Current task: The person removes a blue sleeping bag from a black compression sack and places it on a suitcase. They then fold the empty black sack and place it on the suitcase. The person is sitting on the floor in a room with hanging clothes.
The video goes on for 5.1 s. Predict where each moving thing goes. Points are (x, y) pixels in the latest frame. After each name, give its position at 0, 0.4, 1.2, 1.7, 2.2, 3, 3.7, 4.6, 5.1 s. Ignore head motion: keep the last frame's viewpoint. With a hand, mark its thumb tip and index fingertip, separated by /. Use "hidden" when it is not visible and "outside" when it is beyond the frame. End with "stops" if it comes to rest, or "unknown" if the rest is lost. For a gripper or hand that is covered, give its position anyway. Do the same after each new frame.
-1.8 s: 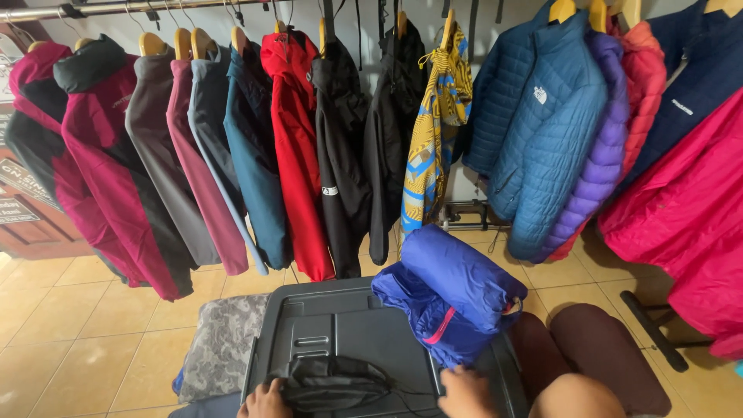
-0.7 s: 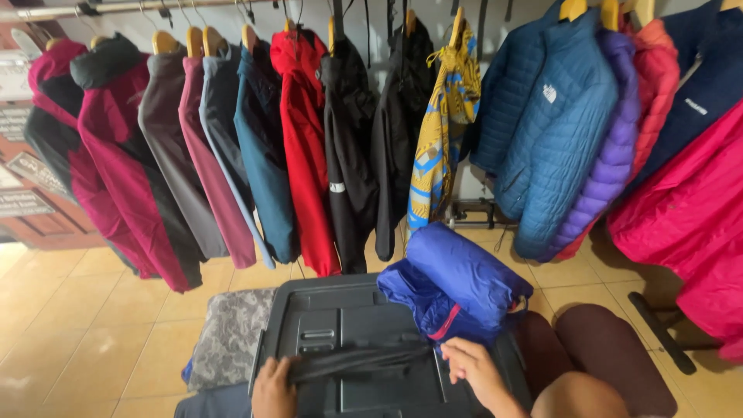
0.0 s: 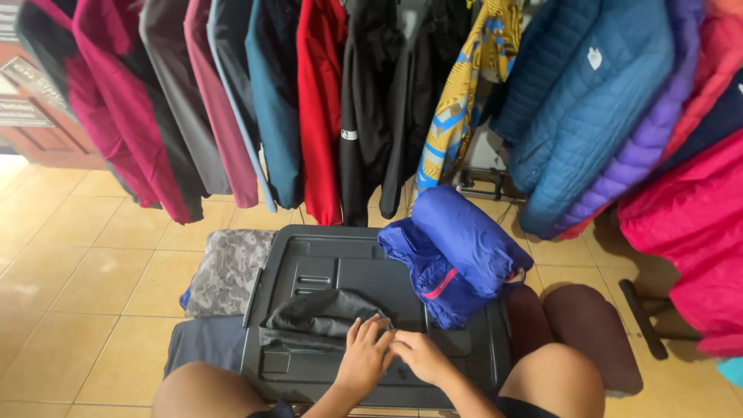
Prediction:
black drawstring sack: (323, 322) (302, 314) (303, 315) (303, 316) (302, 315) (301, 315) (317, 335) (354, 329) (357, 335)
left hand: (395, 350)/(394, 333) (351, 326)/(354, 323) (394, 357)/(400, 342) (384, 350)/(388, 340) (391, 360)/(391, 336) (385, 353)/(382, 339) (385, 352)/(381, 333) (324, 334)/(310, 320) (307, 330)/(290, 324)
right hand: (392, 343)/(391, 354) (434, 327)/(434, 338) (399, 347)/(394, 336) (386, 354)/(394, 351) (392, 345)/(395, 352) (445, 310)/(439, 321) (447, 313)/(443, 306) (447, 334)/(444, 345) (404, 345)/(416, 336)

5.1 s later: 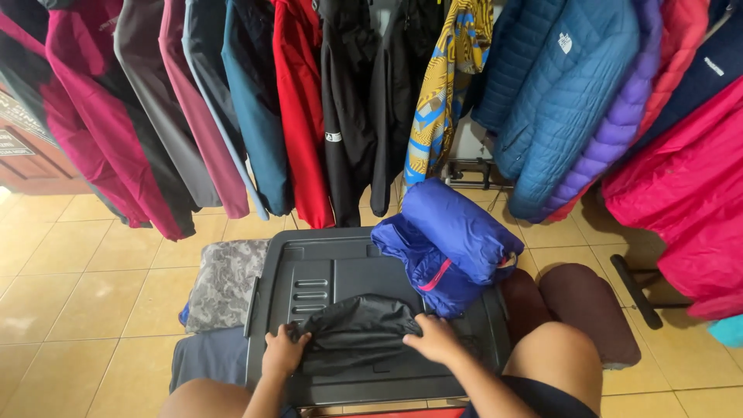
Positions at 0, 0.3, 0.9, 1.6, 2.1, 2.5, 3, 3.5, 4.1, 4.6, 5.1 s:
black drawstring sack: (358, 333) (352, 338) (362, 330) (372, 328) (377, 335) (376, 335) (368, 330) (364, 331) (362, 326) (369, 325) (371, 327)
left hand: (309, 333)/(291, 329) (296, 327)/(287, 331) (304, 321)/(296, 323) (303, 317)/(303, 335) (310, 342)/(306, 329) (308, 341)/(310, 332) (295, 325)/(302, 326) (294, 319)/(298, 320) (294, 327)/(290, 312) (301, 335)/(315, 329) (310, 333)/(309, 316)
right hand: (404, 338)/(416, 328) (404, 346)/(413, 337) (417, 325)/(418, 310) (433, 323)/(433, 303) (441, 320)/(436, 304) (441, 314)/(440, 303) (436, 315)/(435, 305) (434, 314)/(428, 313) (434, 319)/(434, 305) stops

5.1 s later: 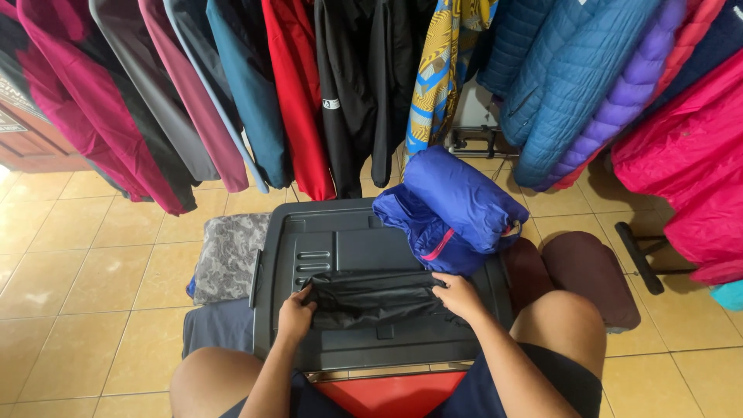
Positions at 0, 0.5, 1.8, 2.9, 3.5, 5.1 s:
black drawstring sack: (374, 297) (377, 294) (360, 290) (385, 315) (389, 320) (375, 336)
left hand: (313, 304)/(311, 287) (310, 303)/(313, 282) (343, 299)/(327, 267) (395, 335)/(385, 293) (360, 324)/(361, 309) (368, 311)/(365, 303)
right hand: (438, 294)/(432, 279) (443, 287)/(441, 278) (423, 293)/(416, 294) (421, 285)/(415, 283) (438, 268)/(439, 271) (445, 341)/(411, 343)

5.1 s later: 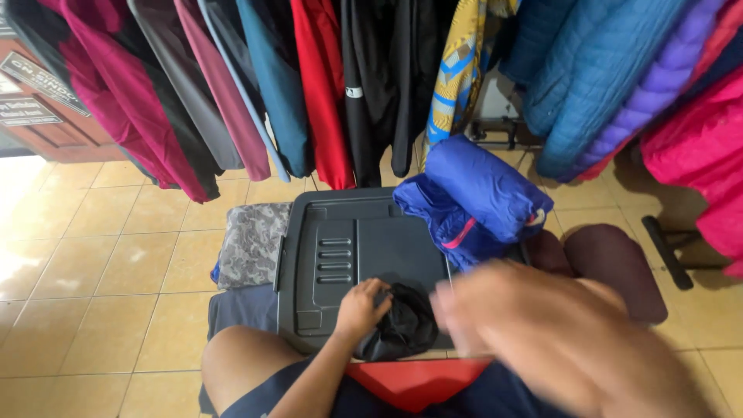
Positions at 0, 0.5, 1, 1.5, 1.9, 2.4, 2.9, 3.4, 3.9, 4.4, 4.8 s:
black drawstring sack: (398, 323) (387, 317) (394, 320) (397, 320) (400, 320) (398, 321) (405, 301) (414, 300) (431, 281) (415, 274) (407, 286)
left hand: (391, 299)/(388, 290) (375, 291)/(369, 286) (389, 298)/(384, 288) (393, 297)/(386, 288) (394, 292)/(391, 279) (408, 293)/(400, 282) (428, 281)/(413, 256) (424, 290)/(418, 272) (408, 301)/(401, 258) (354, 276)/(350, 277) (350, 277)/(346, 285)

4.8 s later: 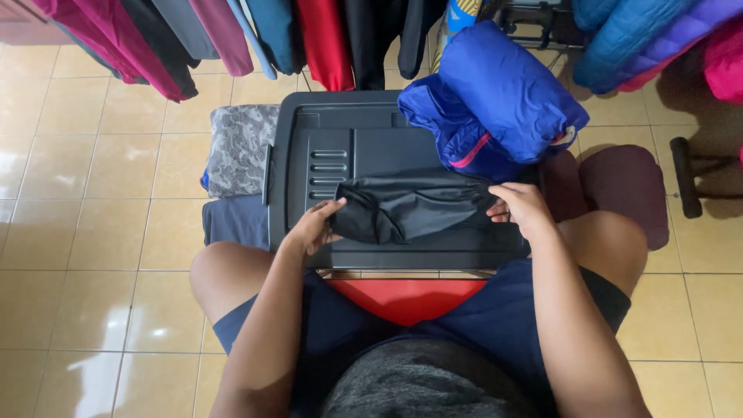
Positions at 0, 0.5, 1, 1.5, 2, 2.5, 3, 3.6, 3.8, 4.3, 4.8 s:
black drawstring sack: (409, 208) (402, 197) (394, 208) (387, 209) (397, 196) (395, 205) (394, 207) (391, 211) (387, 210) (392, 210) (395, 205)
left hand: (347, 196)/(343, 203) (318, 207)/(321, 198) (319, 207)/(314, 203) (316, 205)/(311, 204) (307, 203)/(310, 195) (313, 208)/(316, 202) (318, 210)/(322, 204) (312, 216)/(318, 206) (306, 213)/(308, 202) (397, 217)/(404, 187) (362, 204)/(350, 179)
right hand: (487, 190)/(490, 189) (496, 181)/(497, 193) (493, 198)/(494, 193) (456, 216)/(467, 208) (485, 195)/(488, 184) (473, 200)/(475, 192) (471, 207)/(469, 199) (465, 221)/(466, 217) (462, 225)/(465, 216) (405, 224)/(400, 197) (437, 208)/(439, 184)

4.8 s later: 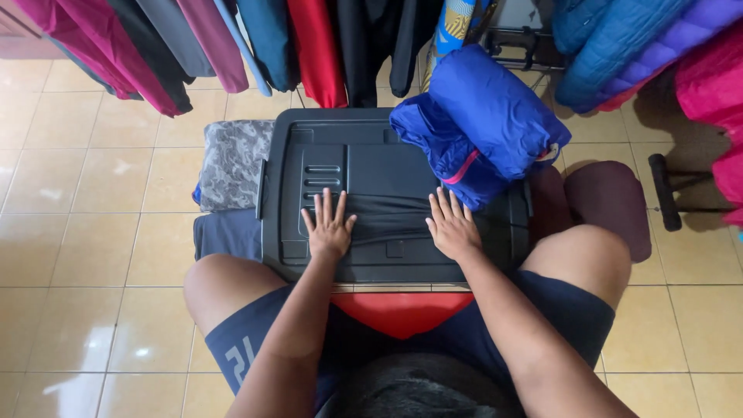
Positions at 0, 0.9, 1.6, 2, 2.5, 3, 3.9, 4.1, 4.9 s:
left hand: (356, 218)/(344, 193) (331, 222)/(336, 219) (343, 238)/(338, 221) (331, 224)/(335, 217) (376, 236)/(372, 203) (369, 244)/(362, 206) (342, 227)/(339, 202) (343, 232)/(342, 214) (338, 224)/(339, 219)
right hand: (429, 221)/(431, 198) (443, 233)/(443, 223) (455, 213)/(452, 209) (453, 214)/(453, 214) (413, 238)/(417, 235) (371, 229)/(377, 203) (443, 219)/(438, 205) (451, 223)/(447, 216) (441, 221)/(439, 219)

